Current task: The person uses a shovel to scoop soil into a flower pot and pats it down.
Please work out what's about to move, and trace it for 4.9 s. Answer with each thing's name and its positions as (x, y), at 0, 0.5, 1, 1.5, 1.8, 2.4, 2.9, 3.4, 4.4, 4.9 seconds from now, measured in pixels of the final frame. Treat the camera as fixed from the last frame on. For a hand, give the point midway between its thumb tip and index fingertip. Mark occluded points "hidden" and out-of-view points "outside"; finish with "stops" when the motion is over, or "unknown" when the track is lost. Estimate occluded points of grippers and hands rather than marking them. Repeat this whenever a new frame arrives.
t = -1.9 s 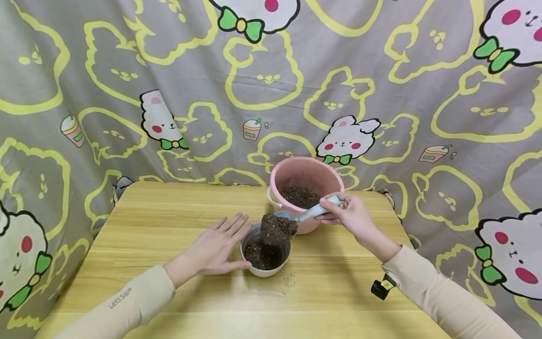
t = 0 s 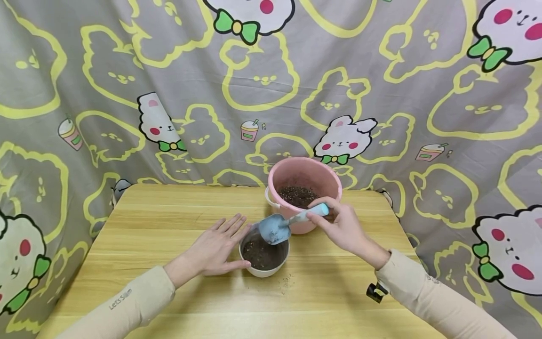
small light blue shovel: (292, 221) (299, 215) (311, 189) (321, 174) (322, 175) (320, 177) (315, 180) (308, 184) (302, 187) (301, 188)
left hand: (251, 245) (250, 244) (259, 223) (272, 204) (278, 196) (282, 189) (282, 190) unknown
right hand: (310, 213) (323, 202) (337, 177) (341, 163) (338, 164) (329, 168) (323, 171) (315, 176) (306, 179) (308, 179)

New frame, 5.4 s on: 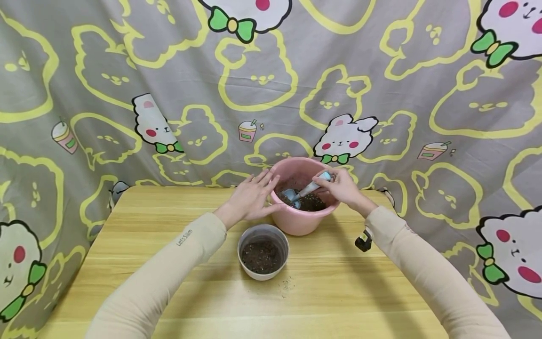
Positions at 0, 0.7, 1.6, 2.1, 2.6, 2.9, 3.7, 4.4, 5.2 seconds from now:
small light blue shovel: (305, 191) (312, 191) (316, 185) (318, 182) (319, 181) (321, 181) (319, 191) (300, 216) (295, 225)
right hand: (315, 179) (324, 177) (337, 171) (340, 168) (339, 168) (342, 168) (343, 176) (321, 199) (313, 210)

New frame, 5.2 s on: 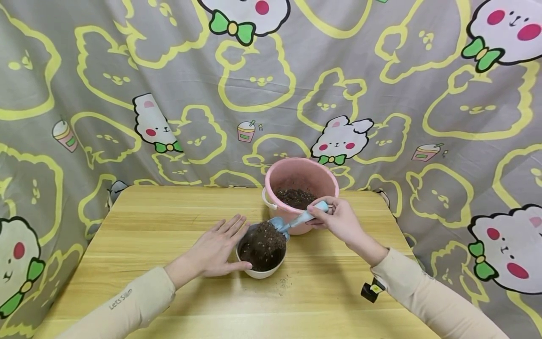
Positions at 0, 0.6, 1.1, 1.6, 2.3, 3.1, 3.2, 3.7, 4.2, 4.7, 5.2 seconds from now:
small light blue shovel: (292, 223) (291, 224) (290, 220) (289, 222) (304, 195) (315, 173) (316, 174) (316, 176) (311, 182) (307, 190) (304, 192)
left hand: (250, 246) (249, 246) (250, 246) (250, 246) (258, 225) (278, 193) stops
right hand: (310, 209) (308, 211) (306, 211) (306, 213) (327, 182) (333, 161) (331, 161) (325, 165) (318, 172) (311, 181) (311, 184)

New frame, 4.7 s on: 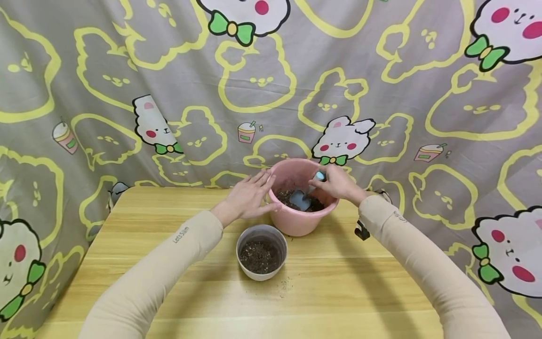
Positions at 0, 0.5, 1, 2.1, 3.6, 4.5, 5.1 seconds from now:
small light blue shovel: (307, 191) (305, 194) (306, 194) (307, 193) (315, 184) stops
right hand: (312, 182) (312, 185) (314, 183) (316, 183) (335, 169) (338, 167) (339, 168)

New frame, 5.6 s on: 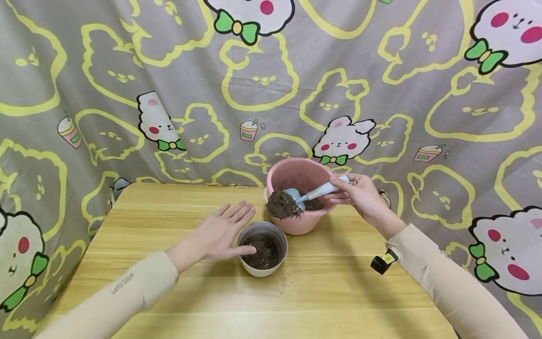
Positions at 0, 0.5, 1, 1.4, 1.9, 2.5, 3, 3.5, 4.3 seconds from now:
small light blue shovel: (308, 197) (299, 214) (295, 221) (292, 221) (290, 218) (290, 220) (293, 215) (309, 187) (323, 174)
left hand: (255, 230) (253, 242) stops
right hand: (331, 180) (318, 198) (312, 205) (307, 206) (303, 210) (304, 214) (315, 203) (333, 175) (335, 162)

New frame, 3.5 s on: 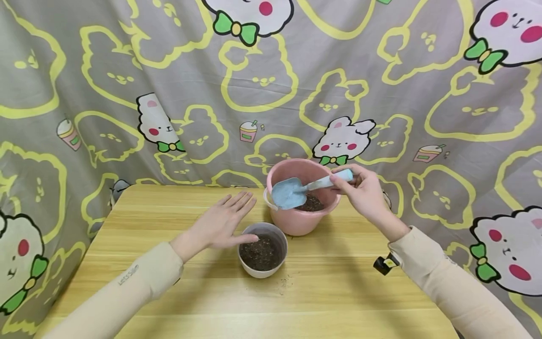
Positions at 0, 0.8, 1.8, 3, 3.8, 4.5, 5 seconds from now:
small light blue shovel: (309, 187) (323, 175) (319, 182) (311, 193) (308, 192) stops
left hand: (257, 220) (277, 192) unknown
right hand: (333, 175) (335, 162) (323, 173) (313, 186) (314, 181) (321, 175) (322, 175)

